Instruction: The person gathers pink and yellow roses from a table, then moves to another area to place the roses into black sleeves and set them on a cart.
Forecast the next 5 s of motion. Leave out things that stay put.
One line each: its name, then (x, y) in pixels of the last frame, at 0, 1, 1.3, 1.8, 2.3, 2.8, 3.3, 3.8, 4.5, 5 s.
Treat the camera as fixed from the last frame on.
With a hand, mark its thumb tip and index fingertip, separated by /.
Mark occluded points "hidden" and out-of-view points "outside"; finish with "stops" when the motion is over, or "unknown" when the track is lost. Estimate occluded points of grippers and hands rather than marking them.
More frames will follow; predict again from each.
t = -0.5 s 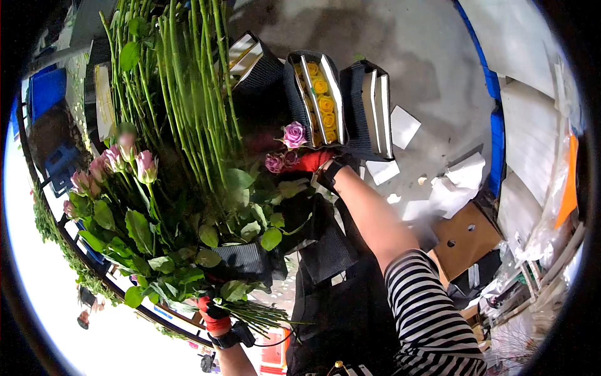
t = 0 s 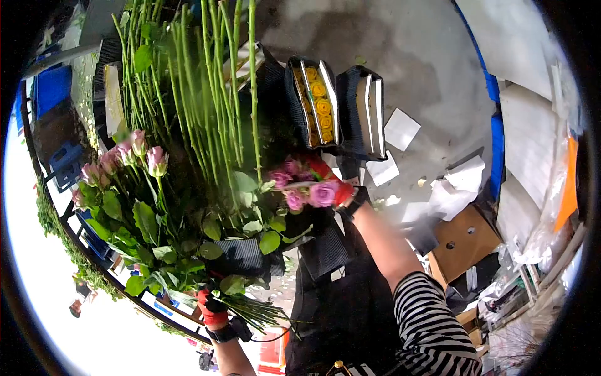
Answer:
large bouquet of pale pink roses: (158, 233) (125, 302) (121, 314) (118, 364) hidden hidden hidden hidden outside outside
small bunch of purple-pink roses: (268, 193) (482, 245) (509, 318) hidden hidden hidden hidden hidden outside hidden
white paper sheet: (300, 185) (544, 174) hidden hidden hidden hidden hidden hidden hidden hidden
left hand: (201, 285)/(209, 275) (190, 344)/(194, 339) (191, 354)/(196, 348) outside outside outside unknown
right hand: (302, 182)/(295, 173) (533, 242)/(535, 211) unknown

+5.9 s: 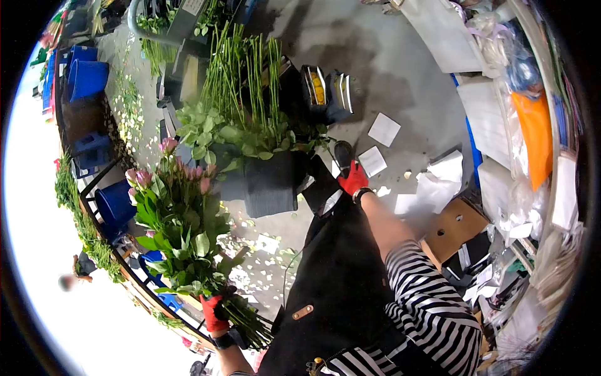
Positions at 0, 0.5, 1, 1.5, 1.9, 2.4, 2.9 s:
large bouquet of pale pink roses: (186, 240) (187, 250) (175, 309) (189, 341) (165, 335) (155, 320) (137, 320)
single long-stemmed pink rose: (315, 143) (341, 142) (235, 206) (169, 241) (135, 235) (121, 244) (116, 262)
left hand: (220, 294)/(213, 283) (224, 301)/(219, 289) (207, 333)/(205, 325) (207, 347)/(204, 344) (176, 335)/(175, 334) (160, 317)/(162, 319) (140, 317)/(141, 320)
right hand: (338, 177)/(352, 162) (385, 195)/(381, 190) (305, 262)/(302, 256) (206, 263)/(204, 259) (148, 241)/(149, 238) (120, 243)/(121, 243) (109, 257)/(111, 257)

